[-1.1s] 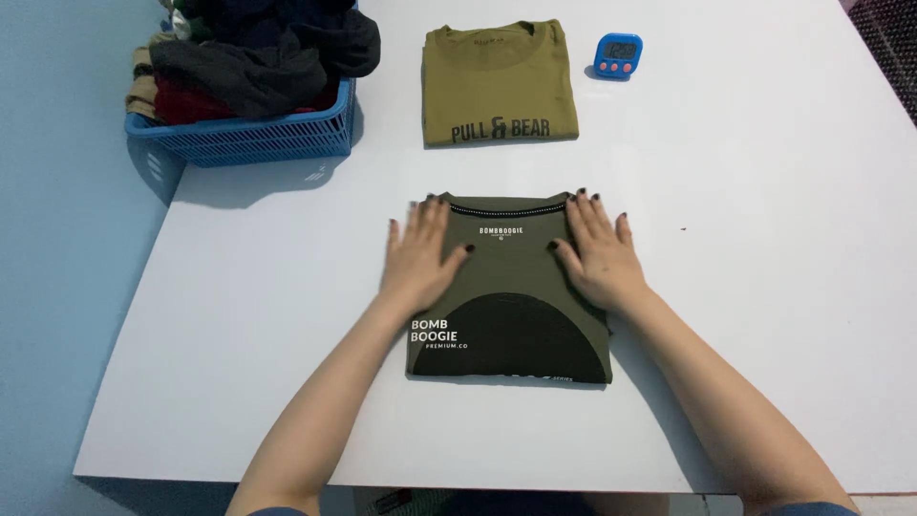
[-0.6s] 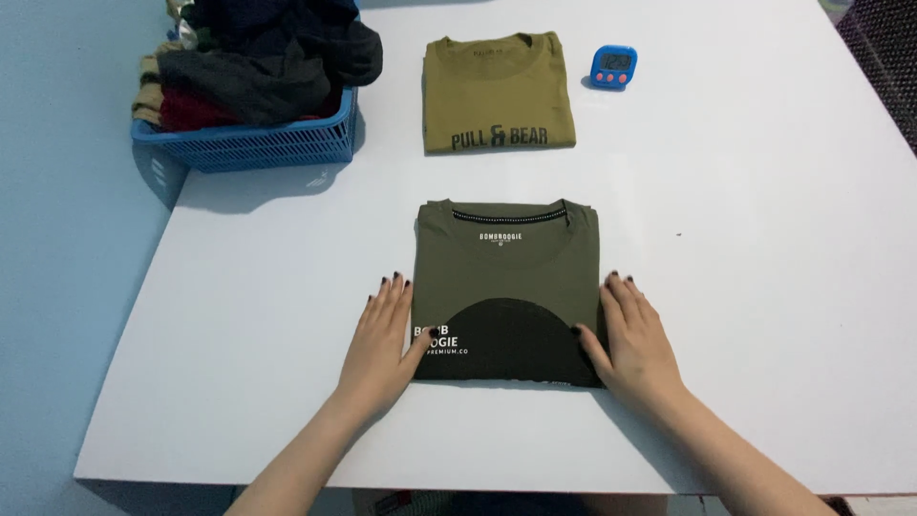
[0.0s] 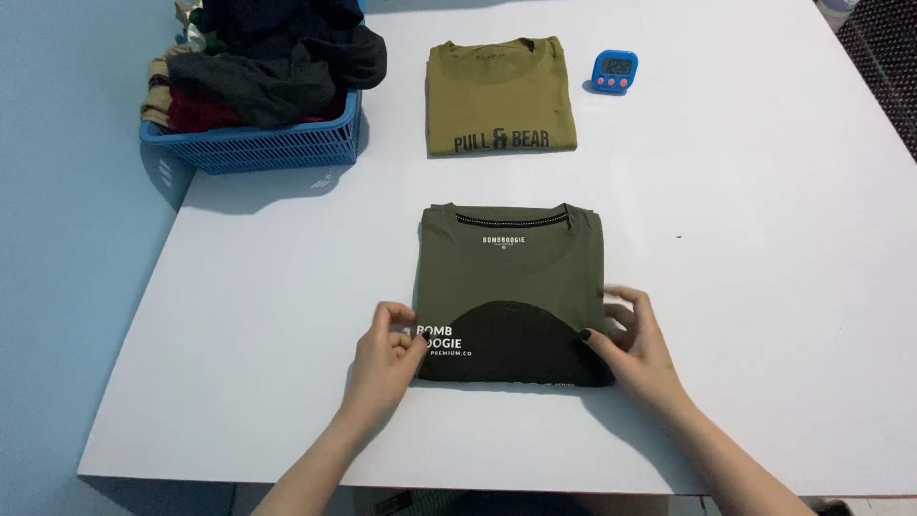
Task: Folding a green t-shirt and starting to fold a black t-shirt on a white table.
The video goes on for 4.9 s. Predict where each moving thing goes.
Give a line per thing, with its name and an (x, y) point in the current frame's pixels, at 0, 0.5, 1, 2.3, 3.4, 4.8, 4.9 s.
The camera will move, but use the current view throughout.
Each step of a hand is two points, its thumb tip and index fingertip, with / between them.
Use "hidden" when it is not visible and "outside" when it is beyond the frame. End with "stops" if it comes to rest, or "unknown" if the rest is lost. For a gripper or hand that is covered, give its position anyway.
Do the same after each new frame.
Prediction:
dark green Bomb Boogie t-shirt: (513, 295) (510, 287) (511, 286) (503, 64) (498, 79) stops
left hand: (420, 337)/(414, 325) (444, 274)/(447, 244) (442, 282)/(437, 247) (431, 61)/(440, 32) (492, 94)/(486, 75) (491, 328)/(486, 276) (490, 329)/(485, 276)
right hand: (594, 331)/(606, 294) (579, 281)/(573, 237) (588, 282)/(580, 243) (567, 66)/(564, 23) (505, 92)/(511, 70) (511, 327)/(502, 281) (510, 328)/(501, 282)

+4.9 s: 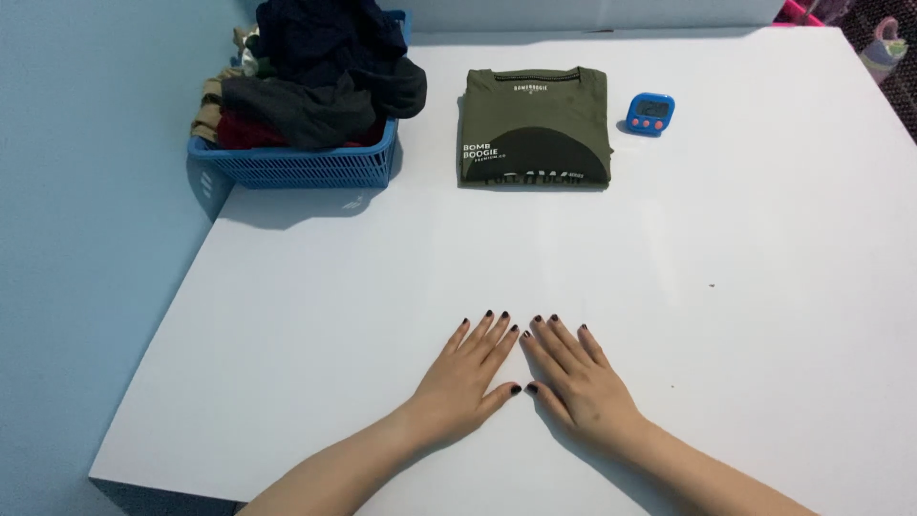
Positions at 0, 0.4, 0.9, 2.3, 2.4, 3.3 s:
black t-shirt: (309, 112) (309, 112) (320, 109) (516, 306) (518, 310) (534, 329)
left hand: (514, 387)/(512, 330) (502, 373)/(503, 335) (293, 132)/(289, 102) (498, 397)/(501, 349) (500, 402)/(505, 349) (382, 275)/(398, 266)
right hand: (534, 387)/(528, 337) (533, 385)/(526, 334) (405, 143)/(394, 102) (660, 349)/(661, 315) (646, 357)/(636, 312) (788, 278)/(779, 296)

